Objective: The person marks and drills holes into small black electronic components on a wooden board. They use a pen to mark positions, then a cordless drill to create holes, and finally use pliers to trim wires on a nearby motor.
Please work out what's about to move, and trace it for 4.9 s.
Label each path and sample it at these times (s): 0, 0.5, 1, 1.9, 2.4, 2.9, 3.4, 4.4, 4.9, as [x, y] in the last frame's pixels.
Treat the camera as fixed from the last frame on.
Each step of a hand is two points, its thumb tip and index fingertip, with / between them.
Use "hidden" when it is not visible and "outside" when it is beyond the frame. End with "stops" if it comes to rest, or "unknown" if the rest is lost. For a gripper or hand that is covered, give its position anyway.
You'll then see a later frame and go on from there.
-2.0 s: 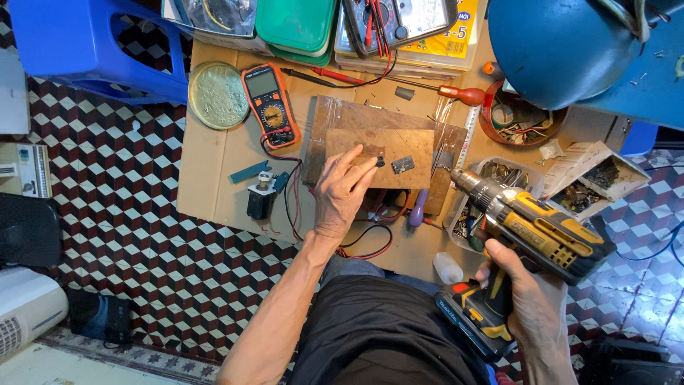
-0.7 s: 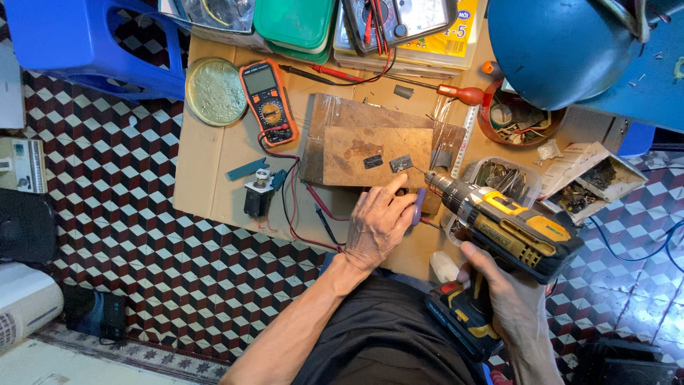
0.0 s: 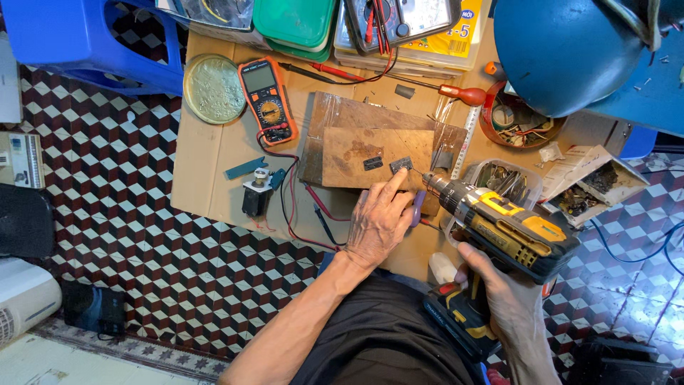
yellow and black cordless drill: [502, 235] [498, 237] [491, 236] [494, 235] [497, 234] [498, 233] [496, 233] [491, 229] [494, 220]
left hand: [411, 211]/[409, 196] [410, 218]/[408, 204] [360, 165]/[357, 154] [417, 210]/[416, 194] [418, 208]/[410, 204] [417, 206]/[409, 203] [416, 208]/[408, 204] [417, 207]/[409, 204] [413, 216]/[409, 207]
right hand: [464, 247]/[466, 240] [460, 248]/[463, 241] [456, 248]/[459, 239] [458, 252]/[463, 246] [461, 250]/[463, 245] [460, 250]/[464, 244] [458, 251]/[464, 240] [458, 250]/[467, 226] [458, 242]/[469, 221]

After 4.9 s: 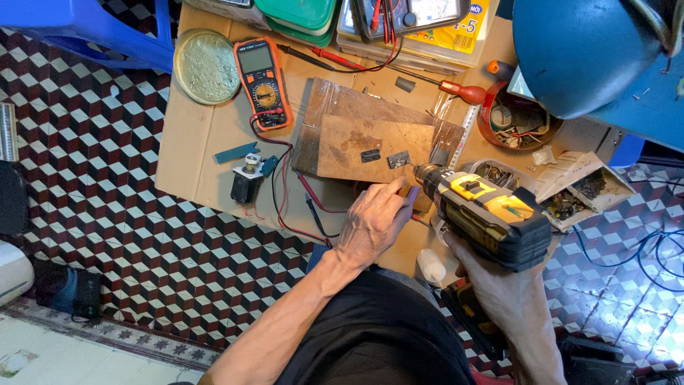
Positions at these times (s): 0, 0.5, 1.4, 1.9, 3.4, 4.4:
yellow and black cordless drill: [487, 220] [487, 217] [485, 202] [486, 208] [472, 199] [473, 204]
left hand: [406, 211]/[403, 203] [395, 209]/[395, 200] [359, 177]/[355, 172] [399, 133]/[395, 87] [405, 163]/[407, 124] [407, 166]/[407, 127]
right hand: [450, 240]/[462, 219] [446, 237]/[459, 221] [446, 226]/[455, 221] [441, 221]/[449, 225] [423, 216]/[442, 190] [428, 221]/[441, 215]

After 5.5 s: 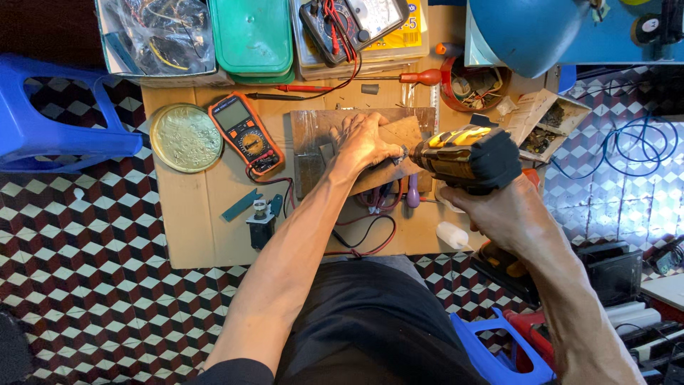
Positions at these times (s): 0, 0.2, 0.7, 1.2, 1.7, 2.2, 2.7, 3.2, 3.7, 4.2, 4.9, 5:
yellow and black cordless drill: [470, 160] [471, 160] [472, 160] [467, 162] [468, 155] [467, 155] [463, 159] [470, 159] [504, 186] [512, 199] [484, 180] [482, 179]
small gray-black rectangular component: [398, 156] [398, 156] [400, 156] [398, 155] [397, 154] [398, 151] [398, 152] [400, 151] hidden hidden [379, 141] [379, 141]
left hand: [400, 156]/[384, 122] [401, 156]/[385, 122] [402, 154]/[385, 121] [402, 151]/[383, 120] [398, 154]/[381, 117] [400, 153]/[381, 116] [400, 151]/[379, 120] [399, 150]/[380, 119] [394, 146]/[401, 128] [390, 140]/[388, 129] [356, 127]/[364, 119] [357, 133]/[363, 124]
right hand: [444, 193]/[452, 166] [438, 189]/[447, 159] [443, 192]/[448, 168] [440, 192]/[449, 167] [442, 188]/[447, 172] [441, 189]/[443, 168] [441, 193]/[446, 168] [447, 190]/[455, 162] [468, 209]/[475, 203] [472, 214]/[477, 211] [452, 199]/[448, 192] [451, 199]/[447, 187]

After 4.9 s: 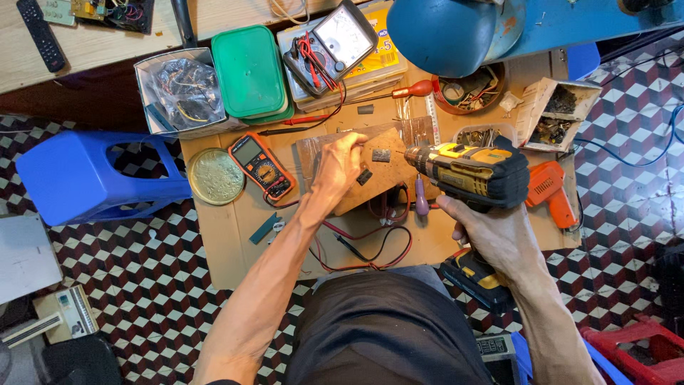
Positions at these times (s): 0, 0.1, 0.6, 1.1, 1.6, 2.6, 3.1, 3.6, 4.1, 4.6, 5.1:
left hand: [356, 146]/[364, 138] [358, 151]/[363, 142] [371, 158]/[369, 151] [372, 160]/[369, 152] [373, 160]/[370, 153] [367, 158]/[371, 153] [351, 152]/[361, 144] [355, 153]/[363, 146] [373, 157]/[368, 146] [385, 163]/[370, 143] [386, 163]/[370, 144]

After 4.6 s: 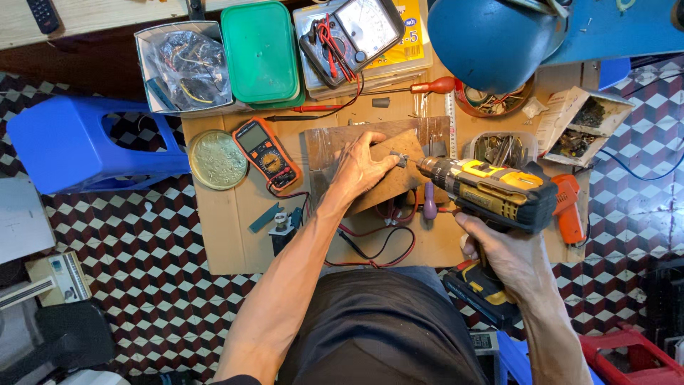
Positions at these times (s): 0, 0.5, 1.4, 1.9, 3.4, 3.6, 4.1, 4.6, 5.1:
yellow and black cordless drill: [495, 198] [495, 198] [496, 197] [485, 194] [466, 162] [473, 157] stops
small gray-black rectangular component: [399, 159] [399, 160] [400, 160] [399, 160] [411, 159] [412, 158] [415, 159] stops
left hand: [396, 161]/[381, 137] [396, 161]/[381, 138] [397, 161]/[381, 138] [398, 160]/[382, 138] [409, 155]/[394, 134] [411, 154]/[395, 133] stops
right hand: [460, 218]/[464, 212] [459, 218]/[463, 214] [459, 217]/[461, 211] [460, 218]/[465, 211] [453, 194]/[459, 173] [445, 190]/[453, 167] [445, 189]/[448, 154] [460, 192]/[461, 166] [454, 187]/[455, 158]

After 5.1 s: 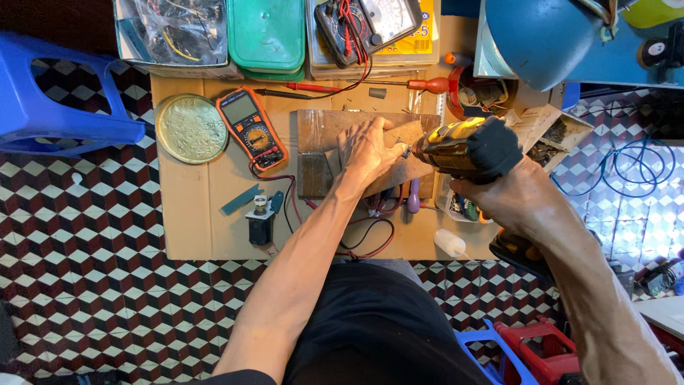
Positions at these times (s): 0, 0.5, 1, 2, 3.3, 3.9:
yellow and black cordless drill: [470, 151] [468, 150] [465, 149] [465, 150] [527, 163] [509, 202]
small gray-black rectangular component: [405, 153] [403, 152] [403, 151] [406, 150] [402, 148] [389, 146]
left hand: [403, 148]/[388, 125] [403, 149]/[388, 126] [404, 147]/[388, 125] [406, 146]/[392, 123] [399, 143]/[384, 120] [386, 152]/[386, 141]
right hand: [451, 181]/[452, 154] [448, 177]/[452, 156] [447, 179]/[451, 157] [448, 178]/[452, 157] [486, 192]/[498, 174] [488, 198]/[489, 185]

